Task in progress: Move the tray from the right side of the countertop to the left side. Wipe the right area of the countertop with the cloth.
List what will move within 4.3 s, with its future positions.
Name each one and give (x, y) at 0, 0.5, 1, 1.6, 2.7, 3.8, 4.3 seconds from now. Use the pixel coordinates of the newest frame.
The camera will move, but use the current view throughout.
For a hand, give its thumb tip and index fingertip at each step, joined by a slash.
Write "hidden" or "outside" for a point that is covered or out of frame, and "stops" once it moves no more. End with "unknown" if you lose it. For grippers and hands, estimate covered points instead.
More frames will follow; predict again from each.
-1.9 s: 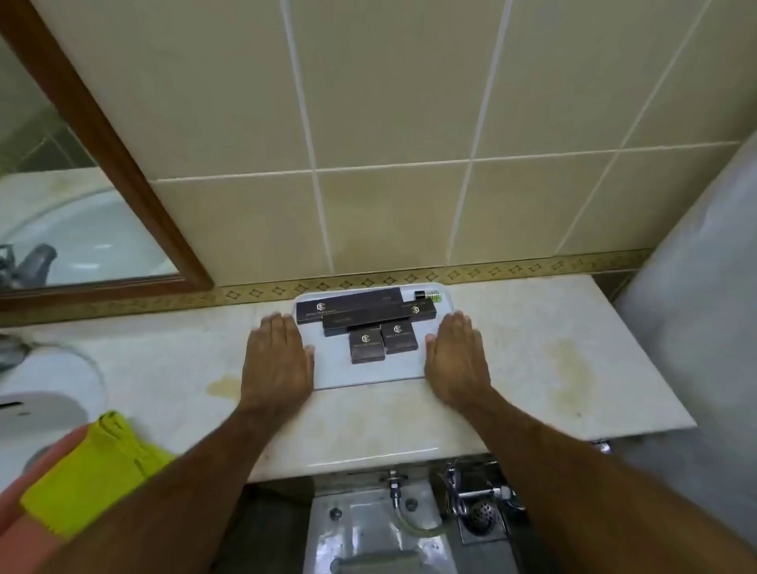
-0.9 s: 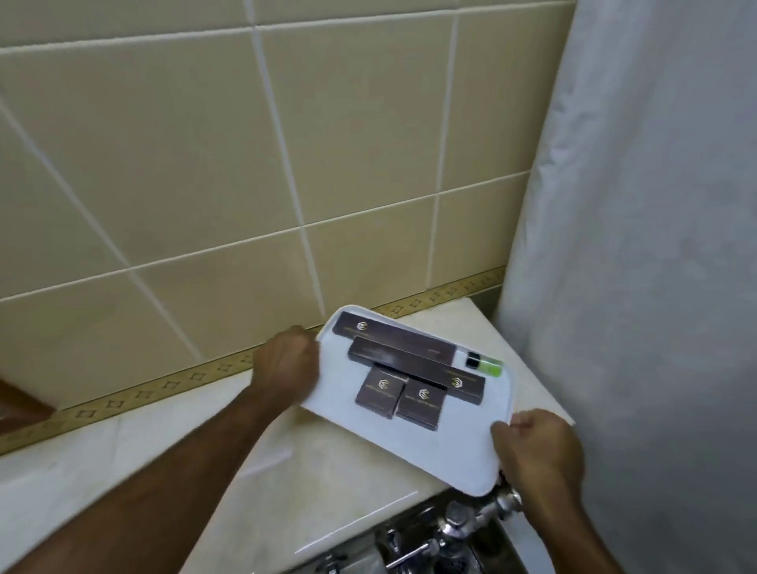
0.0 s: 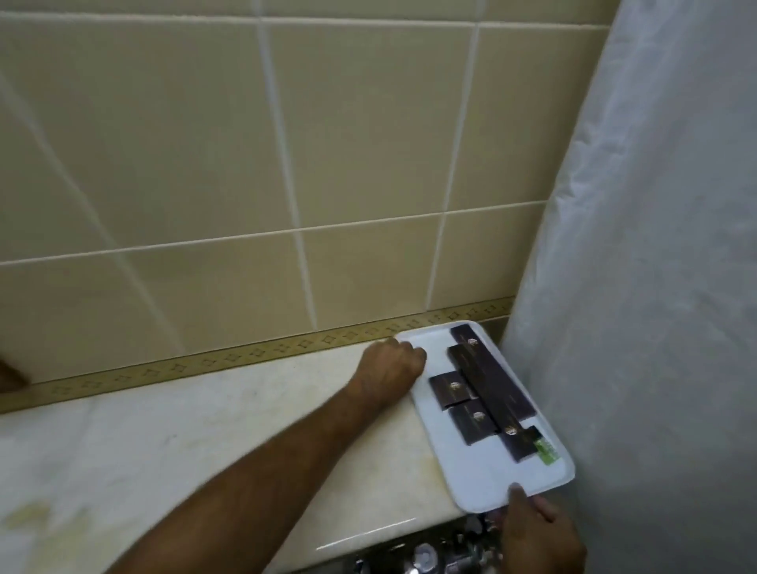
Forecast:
white tray with toiletries: (483, 412) (327, 407) stops
yellow cloth: hidden outside outside (37, 551) (360, 391) (110, 518) outside
left hand: (388, 387)/(393, 379) outside outside outside (74, 477)/(66, 442) outside outside
right hand: (515, 481)/(509, 495) outside outside outside/(53, 532) (323, 391)/(316, 360) (14, 526)/(64, 467) outside

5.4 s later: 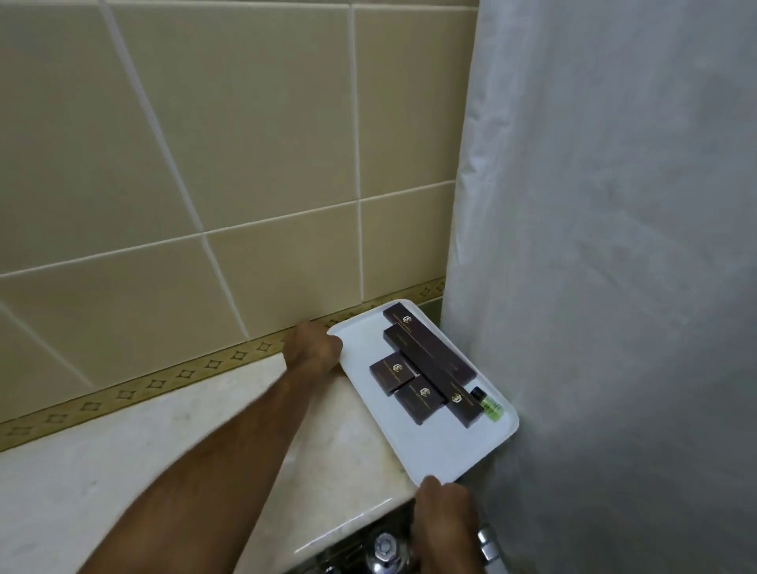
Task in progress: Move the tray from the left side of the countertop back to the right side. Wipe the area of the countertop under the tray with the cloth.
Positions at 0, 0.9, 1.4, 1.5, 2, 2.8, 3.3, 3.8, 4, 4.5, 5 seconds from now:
white tray with toiletries: (423, 388) (158, 456) (141, 463) stops
yellow cloth: hidden outside outside outside outside (336, 431) (382, 363) (434, 434) (382, 488) outside outside
left hand: (326, 349)/(330, 349) outside outside outside outside (271, 431)/(260, 399) (269, 426)/(260, 391) (270, 427)/(259, 393) (237, 435)/(215, 393) outside outside
right hand: (430, 480)/(418, 492) (274, 440)/(291, 438) (128, 538)/(152, 570) outside outside (285, 434)/(289, 398) (354, 363)/(344, 338) (396, 425)/(397, 391) (345, 489)/(353, 446) outside outside

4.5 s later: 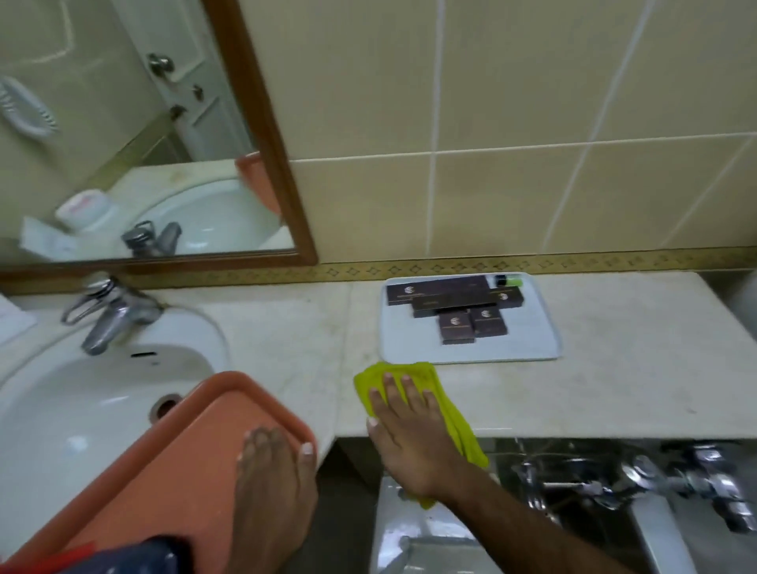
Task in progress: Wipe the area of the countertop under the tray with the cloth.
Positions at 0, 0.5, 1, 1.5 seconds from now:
yellow cloth: (418, 424) (312, 390) (327, 382) (260, 385)
left hand: (311, 447)/(273, 444) (279, 427)/(262, 417) (286, 359)/(277, 360) (216, 342)/(215, 352)
right hand: (371, 420)/(372, 385) (300, 363)/(300, 346) (372, 473)/(344, 434) (321, 456)/(294, 431)

